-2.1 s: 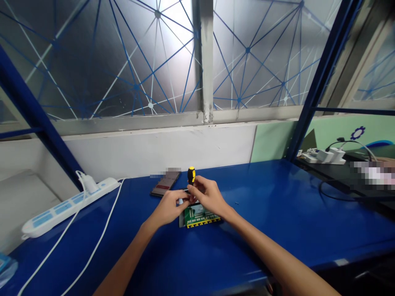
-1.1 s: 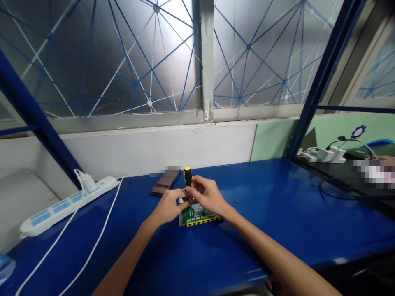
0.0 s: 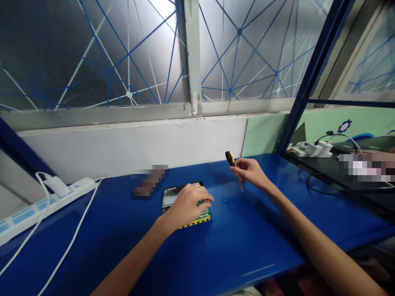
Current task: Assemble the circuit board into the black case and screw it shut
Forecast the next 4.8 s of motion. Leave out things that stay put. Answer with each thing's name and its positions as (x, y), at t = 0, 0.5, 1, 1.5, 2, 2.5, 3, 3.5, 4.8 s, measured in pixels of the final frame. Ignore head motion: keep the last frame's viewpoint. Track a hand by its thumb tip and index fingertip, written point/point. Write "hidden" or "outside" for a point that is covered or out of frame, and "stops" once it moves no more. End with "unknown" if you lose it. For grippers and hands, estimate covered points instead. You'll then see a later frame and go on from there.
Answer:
black and yellow screwdriver: (233, 164) (223, 176) (221, 185) (219, 184) (215, 181) stops
green circuit board with yellow ports: (196, 216) (192, 215) (191, 214) (191, 214) (188, 207) (189, 204) (190, 194) (191, 191) (189, 188)
left hand: (210, 203)/(214, 204) (199, 200)/(202, 199) (187, 229)/(186, 211) (190, 229)/(189, 207) (187, 218)/(185, 197) (186, 217)/(186, 197) (180, 206)/(177, 182) (176, 203)/(174, 182) (175, 193)/(175, 187)
right hand: (230, 168)/(235, 171) (225, 181)/(228, 183) (222, 190)/(227, 190) (219, 187)/(224, 183) (199, 219)/(199, 190) (203, 214)/(202, 193) (206, 204)/(207, 185) (206, 201)/(207, 182) (208, 187)/(205, 190)

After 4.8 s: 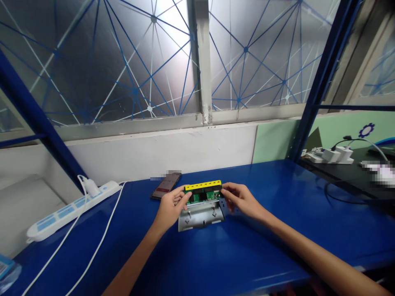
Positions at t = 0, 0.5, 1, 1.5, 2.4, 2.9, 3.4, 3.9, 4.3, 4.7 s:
green circuit board with yellow ports: (203, 192) (204, 193) (205, 194) (204, 192) (208, 190) (206, 195) (203, 206) (201, 216) stops
left hand: (191, 195)/(191, 190) (192, 194)/(189, 193) (191, 193)/(189, 206) (190, 193)/(192, 195) (195, 201)/(194, 190) (194, 196)/(188, 217) (192, 207)/(181, 219) (194, 214)/(181, 231) (195, 215)/(179, 230) (193, 212)/(180, 228)
right hand: (221, 191)/(219, 193) (222, 190)/(218, 186) (226, 186)/(223, 184) (225, 189)/(224, 183) (229, 182)/(228, 189) (225, 188)/(223, 187) (218, 195)/(218, 193) (216, 223)/(212, 204) (218, 225)/(214, 212) (220, 222)/(213, 201)

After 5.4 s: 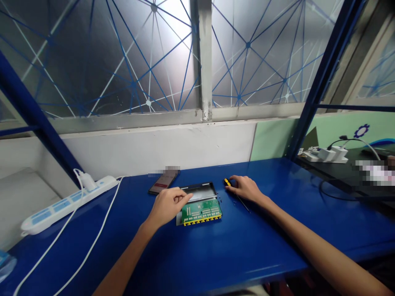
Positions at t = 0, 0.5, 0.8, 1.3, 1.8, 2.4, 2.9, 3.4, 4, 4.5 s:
black and yellow screwdriver: (230, 185) (238, 175) (238, 173) (238, 173) (236, 175) (236, 175) (236, 175) (219, 169) stops
tiny screw: hidden hidden (235, 201) (235, 201) (235, 201) (235, 201) (234, 202) (214, 197) (212, 197) (211, 201)
left hand: (191, 195)/(184, 205) (191, 196)/(183, 206) (191, 195)/(183, 207) (192, 196)/(183, 208) (192, 197)/(184, 208) (191, 197)/(186, 207) (192, 198)/(185, 209) (209, 195)/(212, 193) (215, 211)/(215, 206) (213, 209)/(211, 209)
right hand: (227, 187)/(229, 183) (235, 172)/(235, 169) (237, 169)/(235, 168) (238, 170)/(236, 169) (235, 171)/(233, 169) (235, 173)/(233, 171) (235, 172)/(234, 170) (218, 165)/(218, 165) (216, 167)/(215, 166) (216, 167)/(215, 167)

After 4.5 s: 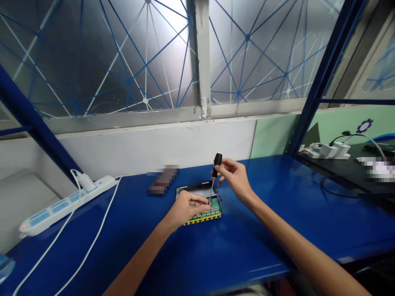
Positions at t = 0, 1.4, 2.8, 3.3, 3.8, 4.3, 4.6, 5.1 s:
black and yellow screwdriver: (215, 169) (221, 166) (223, 166) (203, 179) (199, 184) stops
tiny screw: (210, 201) (205, 196) (206, 193) hidden hidden hidden hidden hidden
left hand: (213, 209)/(211, 208) (209, 200)/(210, 201) (203, 189)/(208, 197) (201, 196)/(201, 202) (203, 202)/(203, 206) (203, 204)/(206, 207) (202, 202)/(202, 211) (202, 204)/(202, 213)
right hand: (215, 166)/(214, 166) (223, 165)/(222, 159) (224, 165)/(224, 159) (203, 185)/(204, 174) (201, 191)/(200, 180) (197, 193)/(199, 176) (199, 195)/(196, 172) (199, 193)/(195, 170)

